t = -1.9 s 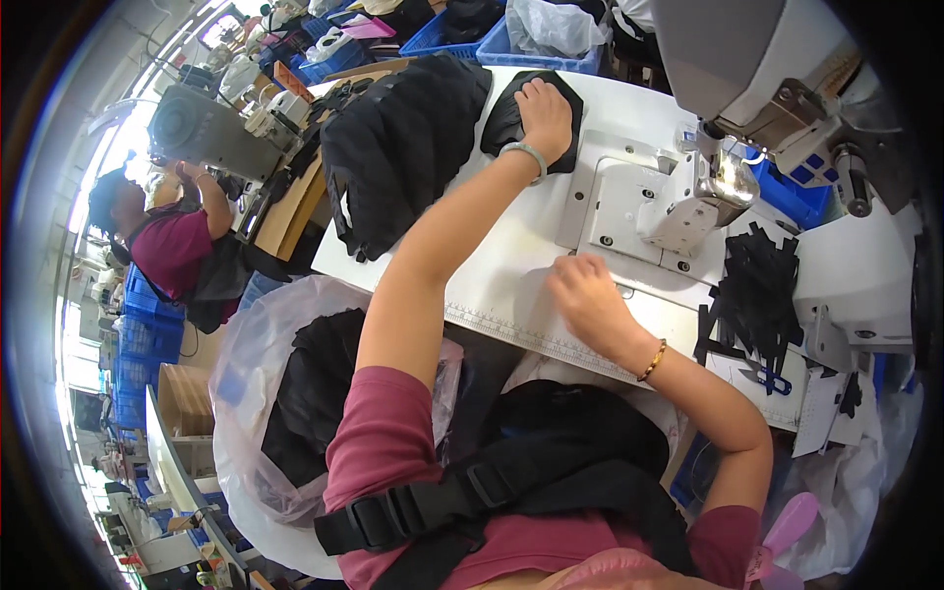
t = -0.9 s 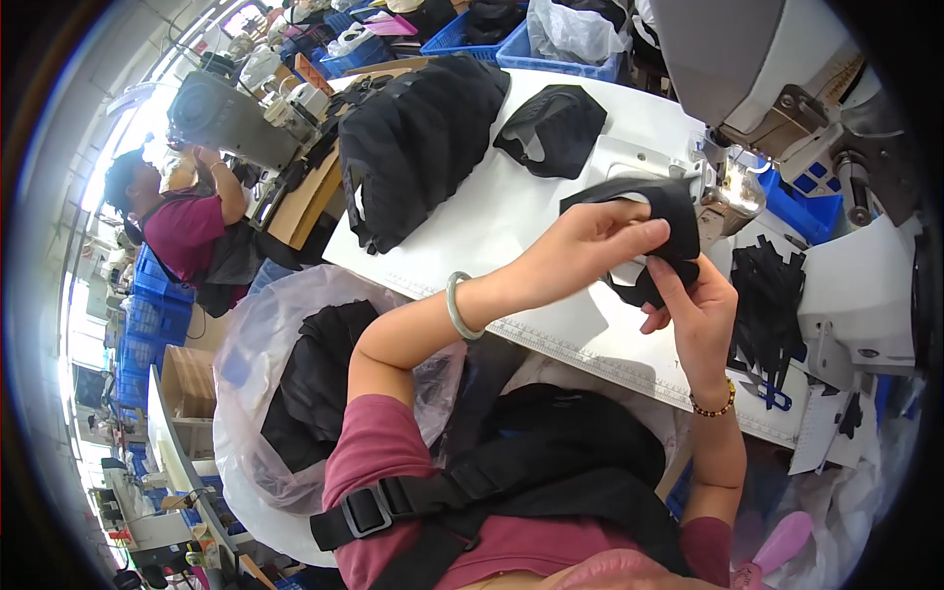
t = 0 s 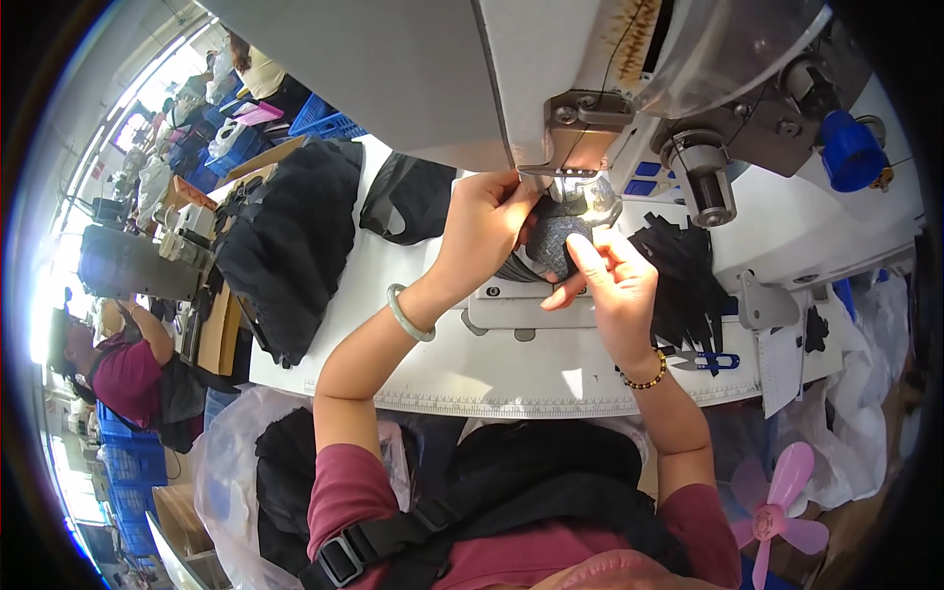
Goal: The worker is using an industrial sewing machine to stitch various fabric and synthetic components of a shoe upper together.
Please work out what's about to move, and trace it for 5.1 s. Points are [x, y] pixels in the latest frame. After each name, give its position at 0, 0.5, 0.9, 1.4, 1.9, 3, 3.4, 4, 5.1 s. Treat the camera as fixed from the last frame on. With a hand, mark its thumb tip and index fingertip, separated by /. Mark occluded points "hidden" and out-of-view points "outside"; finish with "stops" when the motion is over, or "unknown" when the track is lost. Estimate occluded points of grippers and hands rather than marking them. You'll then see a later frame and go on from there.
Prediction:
black shoe upper: [546, 248] [532, 250] [522, 248] [504, 235] stops
short black webbing strip: hidden hidden hidden hidden [609, 290] [576, 301] [569, 295] stops
left hand: [535, 177]/[537, 207] [541, 170]/[543, 193] [506, 256]/[488, 235] [529, 330]/[537, 338] [587, 326]/[596, 297] [562, 316]/[565, 293] [556, 307]/[559, 291] [549, 300]/[549, 282] [550, 302]/[551, 283]
right hand: [575, 244]/[565, 251] [562, 253]/[559, 251] [684, 256]/[685, 251] [654, 263]/[654, 246] [650, 289]/[662, 294] [585, 310]/[590, 297] [576, 301]/[582, 289] [570, 294]/[576, 280] [571, 297]/[578, 282]

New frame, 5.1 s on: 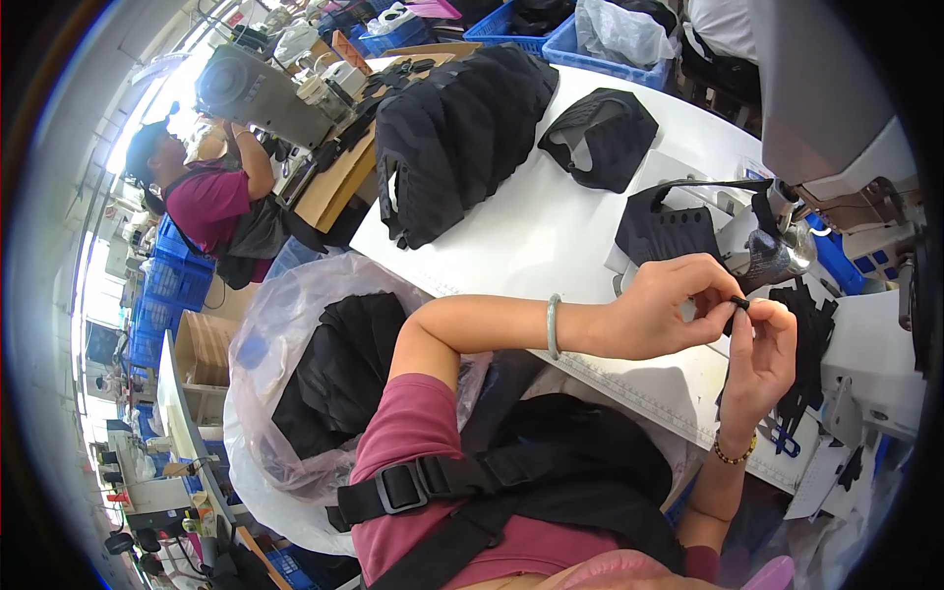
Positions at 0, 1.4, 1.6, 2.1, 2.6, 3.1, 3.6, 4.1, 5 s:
black shoe upper: [679, 232] [679, 232] [679, 232] [679, 232] [679, 232] [679, 232] [679, 274] [687, 272] [684, 264]
short black webbing strip: [736, 308] [729, 294] [729, 293] [724, 293] [740, 300] [741, 309] [758, 235] [757, 227] [757, 222]
left hand: [722, 311]/[734, 296] [717, 300]/[723, 286] [711, 287]/[720, 280] [715, 294]/[721, 292] [729, 299]/[724, 299] [732, 301]/[725, 302] [750, 224]/[740, 231] [751, 223]/[740, 233] [760, 232]/[740, 230]
right hand: [737, 317]/[750, 307] [733, 305]/[737, 303] [731, 304]/[733, 299] [730, 305]/[745, 298] [743, 325]/[760, 288] [733, 333]/[756, 309] [770, 269]/[774, 305] [748, 282]/[766, 267] [742, 286]/[767, 256]

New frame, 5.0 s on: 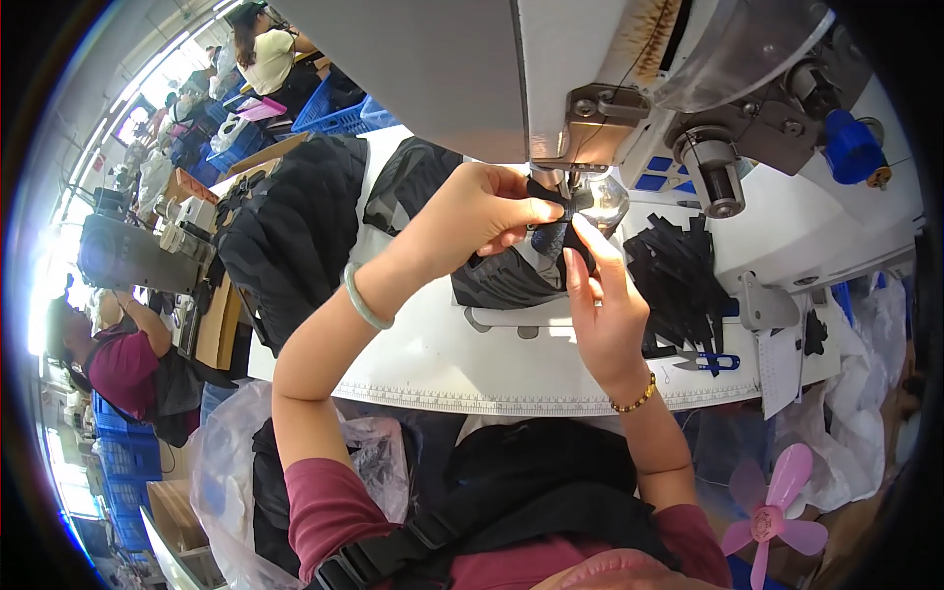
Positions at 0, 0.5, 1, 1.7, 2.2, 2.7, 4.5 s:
black shoe upper: [519, 268] [518, 270] [511, 264] [415, 399] [389, 306] [376, 322] [277, 325]
short black webbing strip: [552, 201] [556, 205] [546, 196] [477, 377] [414, 276] [422, 322] hidden
left hand: [556, 209]/[539, 218] [547, 199]/[549, 201] [541, 179]/[540, 193] [455, 399]/[475, 358] [397, 290]/[404, 231] [390, 286]/[388, 234] [240, 332]/[244, 324]
right hand: [568, 264]/[579, 224] [561, 263]/[574, 225] [571, 238]/[603, 241] [493, 363]/[476, 293] [440, 285]/[442, 270] [452, 338]/[434, 336] [296, 404]/[286, 389]

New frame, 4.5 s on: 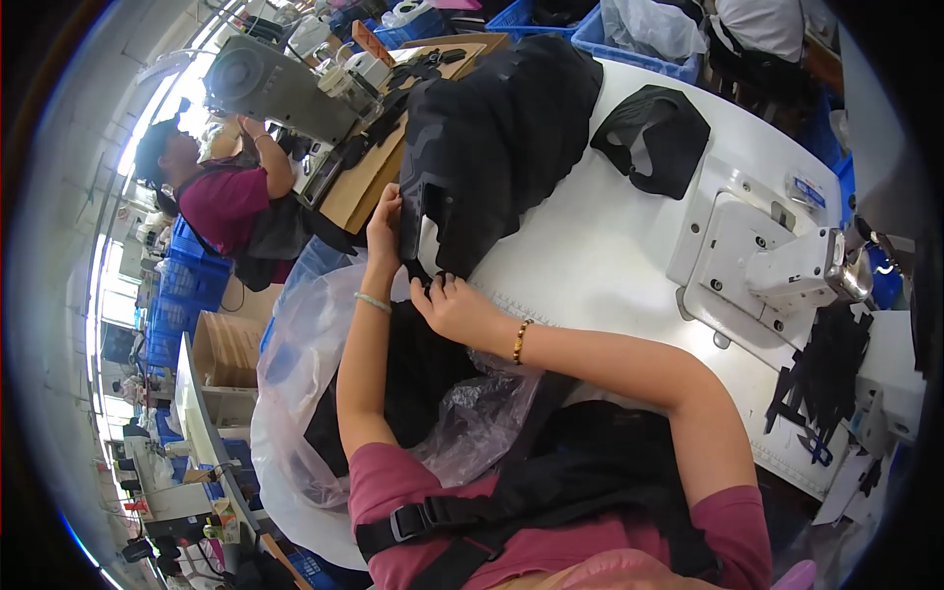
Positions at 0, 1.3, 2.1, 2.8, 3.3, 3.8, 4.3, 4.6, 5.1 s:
black shoe upper: [450, 206] [479, 179] [479, 179] [479, 179] [479, 179] [479, 179] [479, 179] [478, 183] [455, 213]
black shoe upper: [652, 140] [654, 132] [749, 242] [797, 277] [794, 283] [778, 284] [761, 274] stops
left hand: [396, 197]/[405, 191] [441, 177]/[439, 170] [779, 259]/[773, 253] [819, 214]/[813, 220] [821, 225]/[815, 236] [830, 228]/[824, 230] [689, 160]/[684, 147] [467, 105]/[464, 81] [448, 152]/[451, 133]
right hand: [434, 299]/[429, 278] [647, 185]/[651, 169] [768, 300]/[747, 296] [834, 296]/[819, 291] [829, 305]/[818, 305] [835, 302]/[827, 296] [822, 352]/[831, 353] [558, 220]/[560, 196] [467, 165]/[464, 144]

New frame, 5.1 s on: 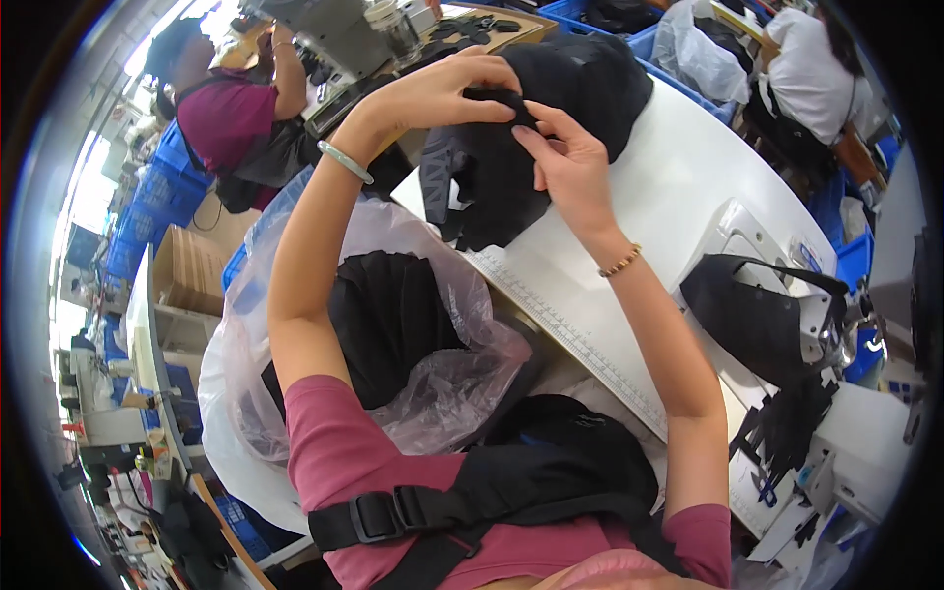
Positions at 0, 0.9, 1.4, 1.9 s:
black shoe upper: [487, 177] [508, 226] [517, 268] [524, 274]
left hand: [504, 114]/[510, 97] [509, 156]/[510, 138] [519, 210]/[527, 185] [526, 221]/[528, 193]
right hand: [519, 132]/[520, 111] [554, 174]/[557, 143] [567, 209]/[576, 173] [574, 218]/[585, 181]

